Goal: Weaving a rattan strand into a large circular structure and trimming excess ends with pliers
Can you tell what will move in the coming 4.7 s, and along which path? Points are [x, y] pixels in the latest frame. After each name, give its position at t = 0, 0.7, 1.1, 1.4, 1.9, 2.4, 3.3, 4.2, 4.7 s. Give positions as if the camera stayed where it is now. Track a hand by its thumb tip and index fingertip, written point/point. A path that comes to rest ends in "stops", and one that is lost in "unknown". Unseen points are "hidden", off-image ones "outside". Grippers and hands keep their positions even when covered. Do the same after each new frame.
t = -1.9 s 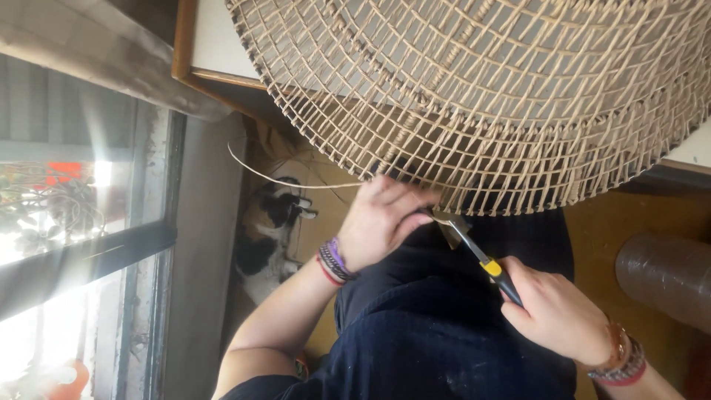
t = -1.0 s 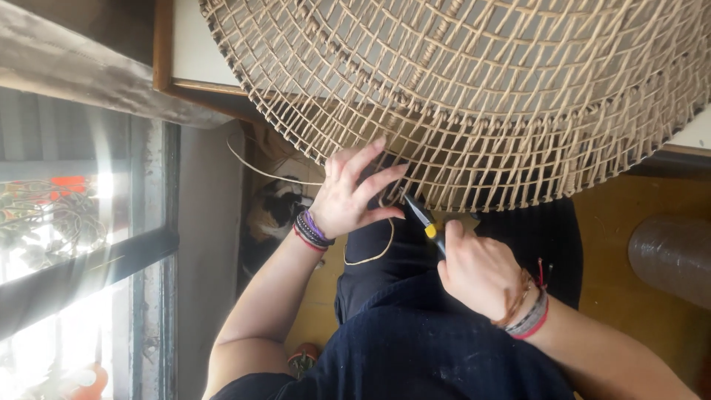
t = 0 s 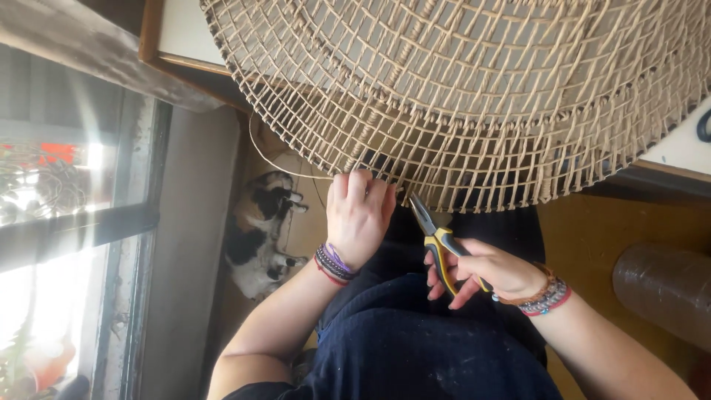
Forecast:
yellow and black needle-nose pliers: [437, 237] [489, 238] [526, 253] [475, 240] [447, 226] [488, 242] [479, 224] [562, 249] [517, 246]
thin rattan strand: [322, 178] [351, 175] [402, 190] [377, 190] [366, 179] [380, 182] [386, 180] [406, 196] [406, 187]
left hand: [396, 185]/[381, 195] [357, 182]/[369, 176] [383, 211]/[349, 186] [416, 207]/[414, 209] [404, 194]/[390, 199] [438, 205]/[433, 196] [442, 191]/[429, 196] [364, 194]/[361, 187] [460, 201]/[446, 207]
right hand: [460, 273]/[433, 269] [516, 253]/[515, 247] [539, 272]/[531, 254] [492, 266]/[470, 261] [470, 261]/[448, 263] [502, 265]/[499, 255] [509, 259]/[473, 256] [579, 261]/[574, 249] [531, 280]/[501, 272]

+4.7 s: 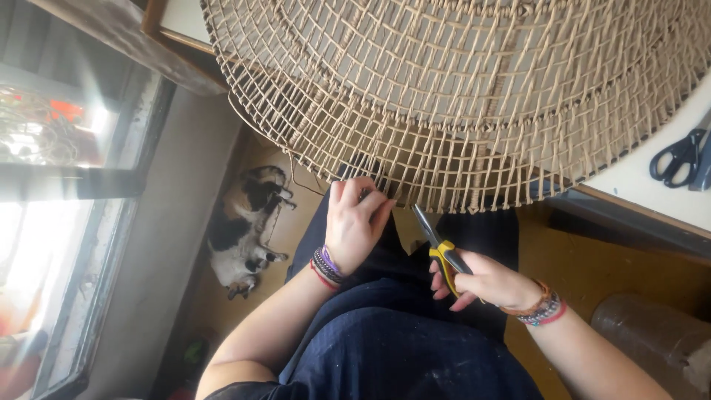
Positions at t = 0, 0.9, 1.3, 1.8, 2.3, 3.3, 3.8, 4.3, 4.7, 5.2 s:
yellow and black needle-nose pliers: [441, 249] [499, 241] [608, 256] [659, 145] [676, 131] stops
thin rattan strand: [350, 181] [353, 185] [395, 192] [411, 201] [427, 202] [440, 205] [437, 204] [442, 202] [432, 203] [410, 198]
left hand: [397, 201]/[385, 205] [353, 180]/[357, 180] [346, 179]/[349, 185] [375, 183]/[379, 186] [349, 177]/[360, 180] [338, 176]/[349, 173] stops
right hand: [458, 286]/[437, 276] [507, 262]/[515, 248] [591, 277]/[596, 271] [623, 167]/[668, 166] [450, 224]/[460, 221] [543, 235]/[555, 246] [530, 236]/[540, 247] [528, 227]/[540, 237] [487, 219]/[515, 206] [461, 214]/[476, 221]

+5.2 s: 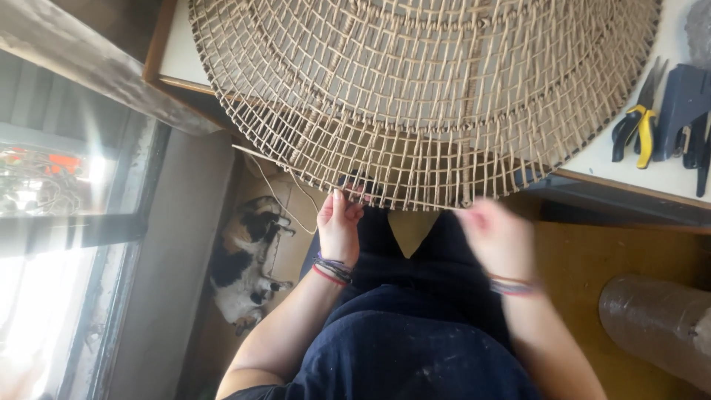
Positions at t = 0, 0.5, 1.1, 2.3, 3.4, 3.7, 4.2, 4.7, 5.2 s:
thin rattan strand: [405, 206] [402, 206] [426, 209] [380, 202] [413, 213] [400, 207] [450, 213] [453, 205] [416, 224]
large circular woven rattan structure: [422, 78] [422, 78] [422, 78] [422, 78] [422, 78] [422, 78] [422, 78] [429, 91] [423, 93]
left hand: [336, 192]/[345, 190] [336, 191]/[346, 190] [336, 192]/[345, 192] [336, 189]/[345, 188] [314, 214]/[287, 176] [335, 204]/[332, 192] [348, 201]/[352, 198] [370, 192]/[371, 185] [330, 192]/[330, 188]
right hand: [455, 215]/[470, 220] [460, 214]/[476, 219] [515, 225]/[531, 232] [419, 210]/[434, 215] [448, 212]/[473, 233] [436, 220]/[438, 216] [498, 216]/[503, 226] [479, 198]/[489, 191] [444, 227]/[444, 221]

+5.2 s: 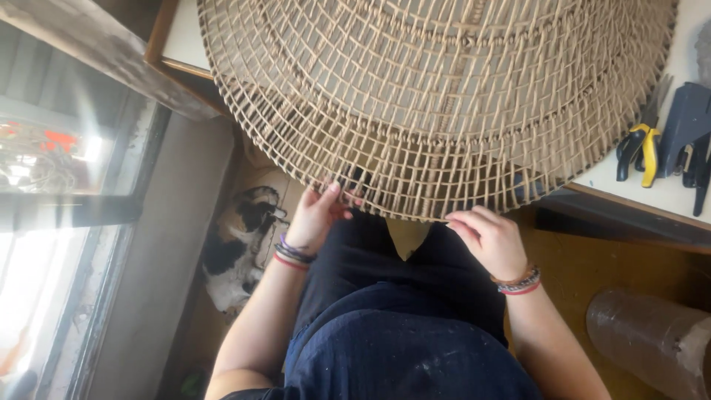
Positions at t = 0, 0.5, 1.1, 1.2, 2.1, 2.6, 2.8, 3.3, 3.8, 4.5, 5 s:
yellow and black needle-nose pliers: [644, 131] [644, 131] [644, 131] [644, 131] [644, 131] [644, 131] [644, 131] [644, 131] [627, 148] [460, 213] [361, 238]
thin rattan strand: [422, 219] [418, 238] [388, 210] [390, 213] [423, 215] [441, 222] [481, 236] [410, 237] [391, 221] [327, 233] [320, 228]
large circular woven rattan structure: [435, 87] [445, 60] stops
left hand: [336, 182]/[335, 178] [405, 229]/[389, 188] [312, 211]/[313, 209] [349, 212]/[350, 176] [360, 212]/[370, 200] [417, 220]/[421, 185] [460, 238]/[472, 232] [513, 251]/[524, 235] [471, 198]/[475, 200] [312, 189]/[311, 187] [324, 196]/[322, 197]
right hand: [450, 223]/[450, 218] [457, 246]/[461, 246] [487, 232]/[484, 222] [457, 238]/[453, 231] [538, 262]/[538, 256] [547, 264]/[550, 261] [539, 259]/[543, 257] [526, 240]/[533, 240] [596, 177]/[648, 160] [457, 246]/[440, 236] [376, 266]/[352, 262]

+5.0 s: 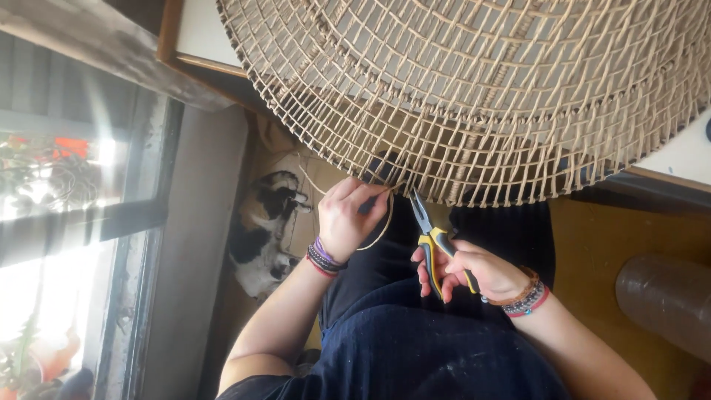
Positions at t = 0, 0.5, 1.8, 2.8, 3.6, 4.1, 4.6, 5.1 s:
yellow and black needle-nose pliers: [433, 238] [479, 238] [513, 258] [480, 233] [497, 253] [435, 246] [401, 239] [418, 230]
thin rattan strand: [384, 228] [381, 223] [428, 193] [385, 196] [364, 193] [324, 185] [307, 167] [326, 172]
left hand: [386, 192]/[384, 193] [390, 188]/[375, 188] [449, 204]/[443, 194] [408, 210]/[420, 241] [332, 178]/[348, 175] [381, 216]/[385, 213] [378, 192]/[364, 192] [332, 179]/[340, 174]
right hand: [448, 266]/[417, 262] [499, 255]/[510, 249] [515, 288]/[525, 260] [487, 257]/[484, 254] [514, 269]/[507, 252] [448, 270]/[442, 246] [415, 268]/[390, 265] [426, 254]/[437, 238]

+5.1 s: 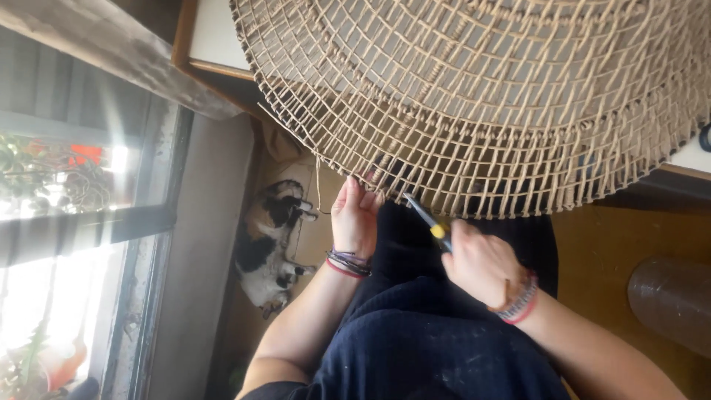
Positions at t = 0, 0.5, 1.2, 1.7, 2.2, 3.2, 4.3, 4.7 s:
yellow and black needle-nose pliers: [438, 230] [513, 253] [445, 221] [478, 241] [476, 233] [476, 225] [504, 236] [496, 222]
thin rattan strand: [344, 173] [385, 173] [355, 154] [372, 168] [381, 167] [376, 171] [399, 175] [400, 181]
left hand: [351, 180]/[359, 175] [357, 187]/[345, 176] [418, 179]/[404, 184] [453, 201]/[440, 195] [444, 189]/[432, 192] [383, 172]/[390, 173] [467, 187]/[453, 195] [431, 191]/[434, 201]
right hand: [446, 254]/[456, 238] [532, 269]/[525, 252] [456, 248]/[442, 256] [487, 265]/[490, 256] [497, 264]/[472, 261] [491, 250]/[501, 236] [527, 269]/[497, 262] [509, 248]/[504, 256]

